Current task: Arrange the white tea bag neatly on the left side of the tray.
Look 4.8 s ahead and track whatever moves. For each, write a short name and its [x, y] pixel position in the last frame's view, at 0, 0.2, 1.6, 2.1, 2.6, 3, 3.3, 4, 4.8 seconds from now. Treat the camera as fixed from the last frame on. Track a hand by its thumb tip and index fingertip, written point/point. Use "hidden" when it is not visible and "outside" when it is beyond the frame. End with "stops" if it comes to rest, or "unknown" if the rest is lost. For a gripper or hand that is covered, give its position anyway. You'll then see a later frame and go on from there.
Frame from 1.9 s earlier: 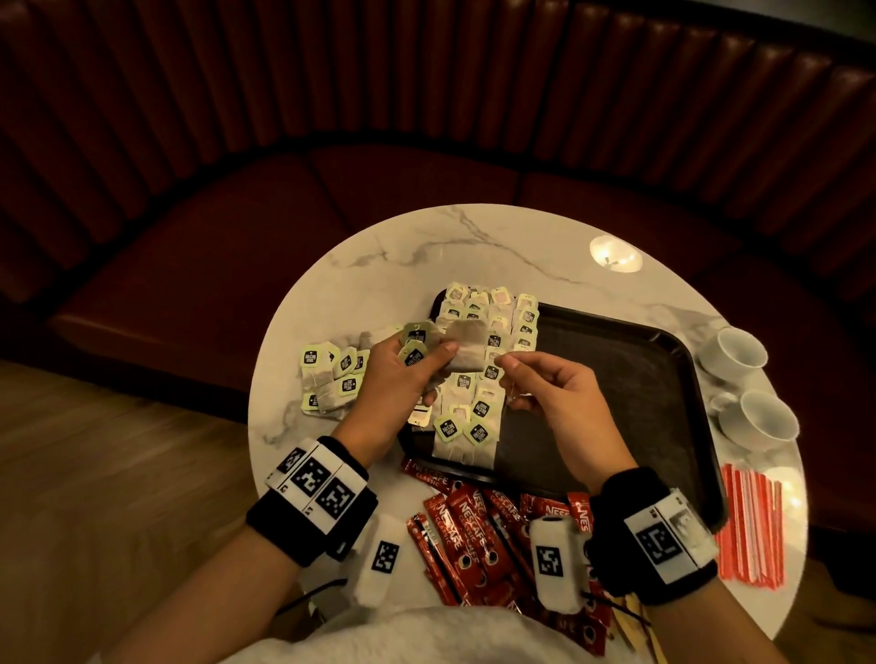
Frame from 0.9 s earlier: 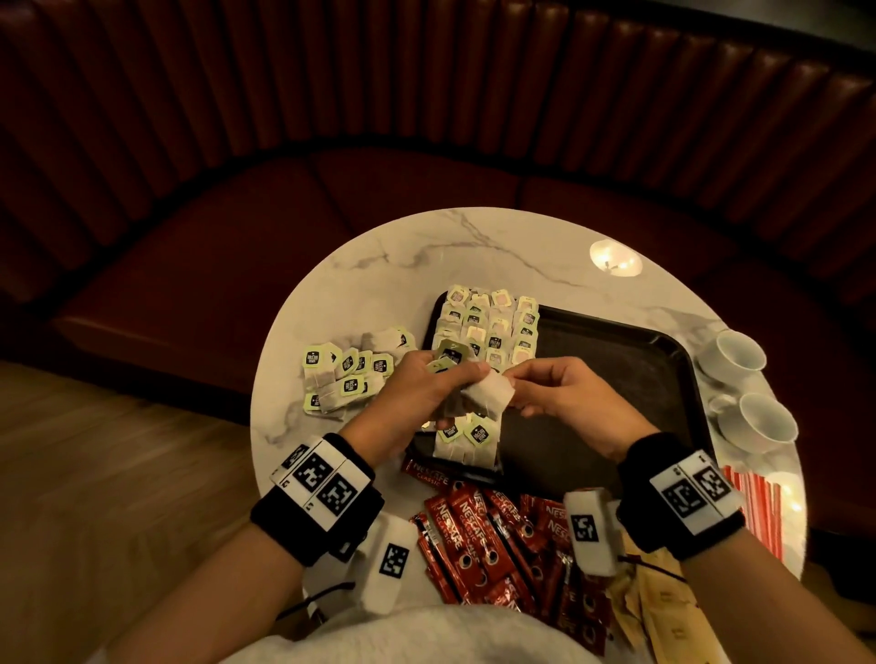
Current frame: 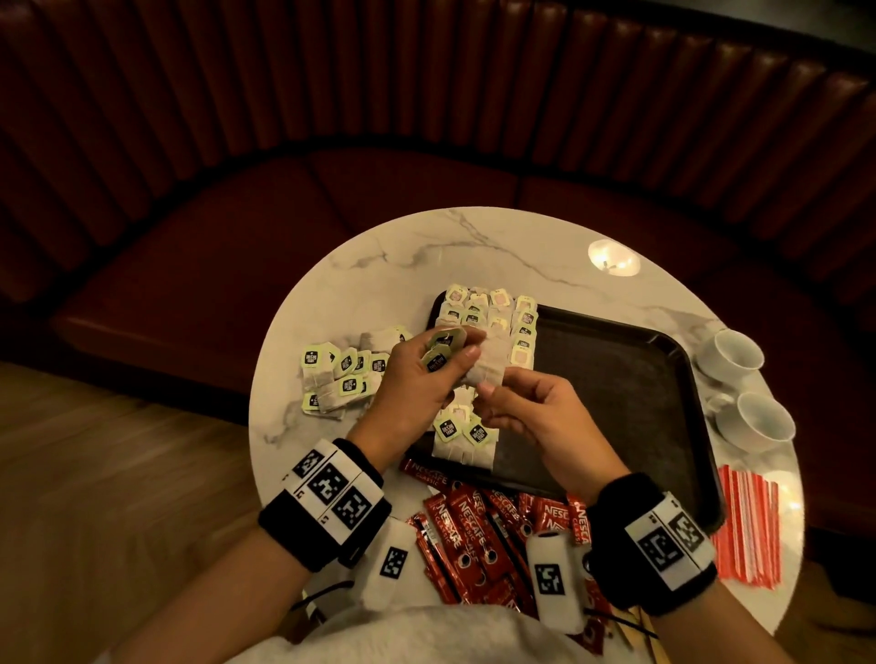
white tea bag: [487, 360] [484, 352] [498, 425] [506, 411] [522, 401] [518, 395] [517, 397] hidden hidden
white tea bag with green tag: [437, 357] [432, 355] [450, 394] [452, 394] hidden hidden hidden [448, 395] [490, 379]
white tea bag with green tag: [446, 340] [441, 339] [467, 383] [466, 381] [441, 400] [445, 406] [445, 405] [461, 369] [457, 369]
left hand: [474, 347]/[483, 334] [468, 342]/[476, 324] [494, 406]/[507, 397] [489, 393]/[497, 386] [464, 390]/[464, 390] [464, 391]/[467, 396] [466, 388]/[470, 397] [447, 355]/[480, 360] [491, 373]/[492, 366]
right hand: [484, 386]/[472, 384] [477, 412]/[466, 407] [514, 380]/[509, 379] [527, 389]/[511, 389] [527, 393]/[524, 385] [521, 385]/[532, 373] [525, 392]/[533, 381] [462, 400]/[460, 391] [493, 399]/[489, 390]

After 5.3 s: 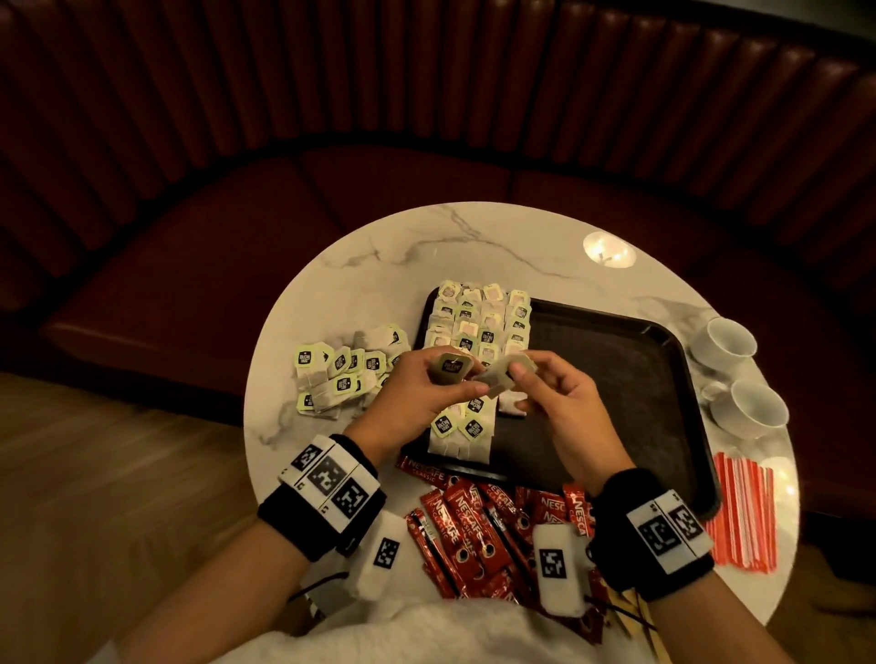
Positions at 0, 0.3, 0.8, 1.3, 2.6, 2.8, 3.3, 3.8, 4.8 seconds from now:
white tea bag with green tag: [506, 372] [508, 369] [520, 402] [511, 410] [512, 400] stops
white tea bag with green tag: [450, 368] [452, 367] [435, 381] [434, 384] [520, 413] [511, 424] stops
left hand: [485, 387]/[483, 370] [486, 381]/[483, 368] [443, 369]/[448, 368] [432, 373]/[444, 376] [420, 361]/[430, 354] [380, 365]/[392, 356] [324, 358]/[299, 363] [335, 387]/[332, 378] [364, 389]/[370, 375]
right hand: [518, 368]/[507, 355] [519, 366]/[516, 341] [522, 416]/[531, 402] [509, 422]/[520, 406] [528, 425]/[529, 424] [519, 436]/[522, 438] [400, 391]/[404, 382] [343, 393]/[368, 367] [374, 393]/[369, 373]

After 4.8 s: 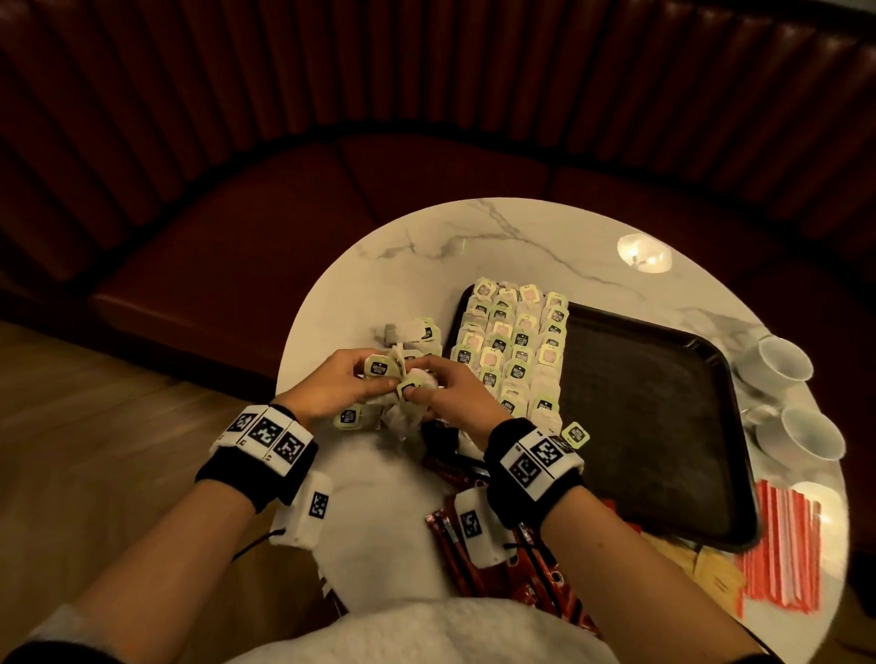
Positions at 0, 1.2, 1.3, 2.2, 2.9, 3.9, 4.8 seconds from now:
bunch of white tea bags: [394, 382] [477, 360] [480, 363] [527, 383] [495, 397] [542, 410] [561, 395]
white tea bag with green tag: hidden hidden hidden hidden hidden [557, 409] [579, 394]
left hand: [395, 384]/[402, 371] [430, 348]/[452, 341] [444, 347]/[466, 340] [533, 373]/[536, 368] [506, 408]/[491, 390] [550, 414]/[549, 400] [567, 392]/[563, 387]
right hand: [406, 390]/[401, 369] [487, 354]/[481, 357] [480, 361]/[474, 365] [489, 358]/[491, 349] [537, 438]/[571, 422] [566, 413]/[567, 416] [559, 452]/[540, 414]

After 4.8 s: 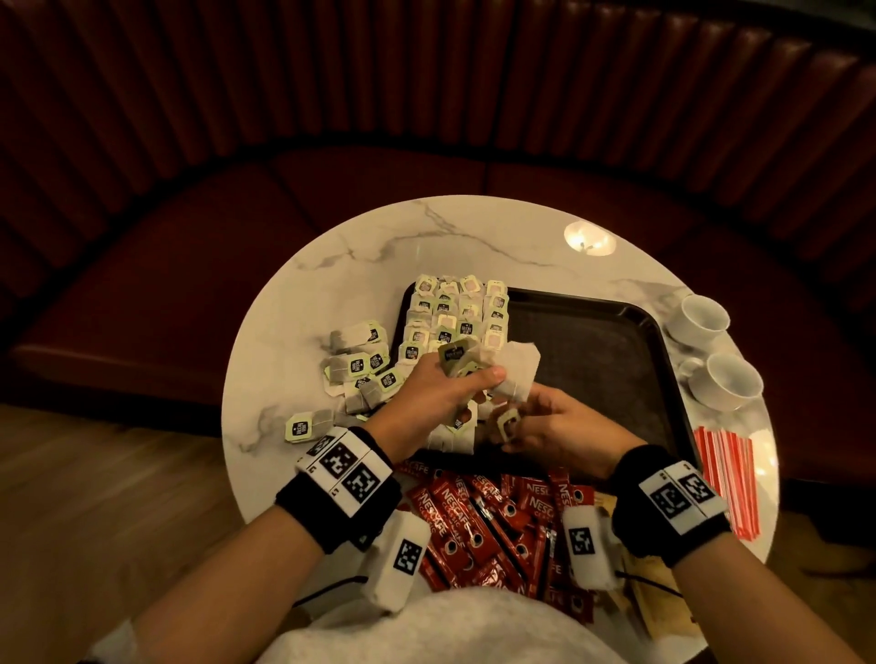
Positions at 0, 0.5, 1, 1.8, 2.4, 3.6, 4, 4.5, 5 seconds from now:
bunch of white tea bags: [463, 360] [472, 371] [470, 355] [446, 334] [455, 339] [454, 332] stops
white tea bag with green tag: [516, 370] [515, 387] [509, 372] [498, 353] [500, 361] stops
left hand: [502, 368]/[498, 364] [505, 384]/[498, 382] [507, 365]/[502, 369] [489, 338]/[485, 334] [499, 348]/[486, 345] [497, 355]/[488, 342] [489, 363]/[484, 353] [487, 365]/[484, 358] [498, 360]/[491, 342]
right hand: [507, 428]/[485, 395] [531, 355]/[531, 326] [514, 361]/[513, 343] [513, 351]/[519, 329] [525, 355]/[510, 336] [521, 346]/[522, 325] [519, 345]/[520, 325] [524, 351]/[512, 337] [518, 355]/[508, 331]

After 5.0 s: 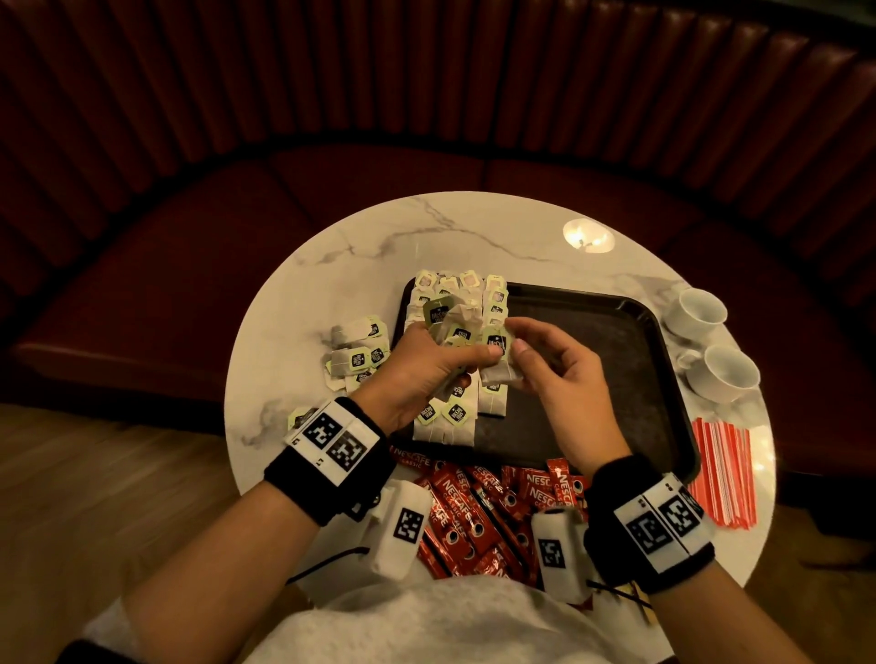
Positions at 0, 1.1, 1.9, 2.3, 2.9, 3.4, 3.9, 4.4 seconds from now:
bunch of white tea bags: [452, 323] [410, 390] [413, 378] [409, 347] [412, 340] [409, 347] [400, 355] [422, 355]
white tea bag with green tag: [498, 355] [489, 413] stops
white tea bag with green tag: hidden [418, 418] [425, 403] [435, 377] [465, 350] [504, 381] [491, 428] [489, 428]
left hand: [498, 351]/[490, 334] [435, 375]/[445, 388] [430, 352]/[451, 371] [440, 331]/[453, 341] [460, 346]/[459, 336] [455, 362]/[448, 348] [428, 343]/[438, 355] [432, 335]/[471, 346]
right hand: [517, 345]/[507, 322] [502, 420]/[507, 414] [479, 379]/[480, 379] [444, 398]/[452, 372] [483, 371]/[483, 353] [510, 398]/[513, 396] [494, 431]/[504, 435] [468, 374]/[462, 373]

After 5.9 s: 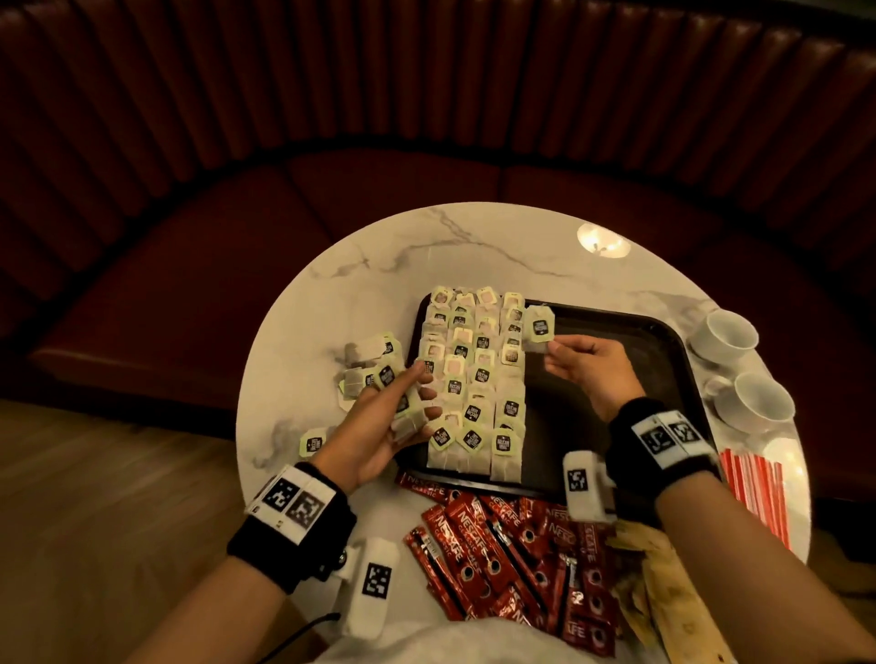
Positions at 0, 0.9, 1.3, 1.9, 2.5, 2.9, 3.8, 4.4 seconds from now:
bunch of white tea bags: [398, 397] [411, 397] [417, 363] [411, 360] [406, 359] [379, 382] [326, 399] [326, 406]
white tea bag with green tag: [538, 329] [537, 311] stops
white tea bag with green tag: hidden [414, 406] [442, 386] [481, 361] [466, 372] [421, 396] [397, 402] hidden
left hand: [420, 362]/[435, 374] [420, 355]/[440, 369] [423, 348]/[452, 347] [443, 343]/[457, 342] [461, 367]/[457, 357] [412, 394]/[408, 388] [341, 386]/[358, 408] [342, 392]/[365, 410]
right hand: [552, 347]/[546, 343] [552, 318]/[554, 316] [478, 367]/[471, 364] [497, 383]/[493, 370] [478, 394]/[473, 384] [498, 394]/[493, 385] [430, 382]/[428, 384] [401, 379]/[405, 378]

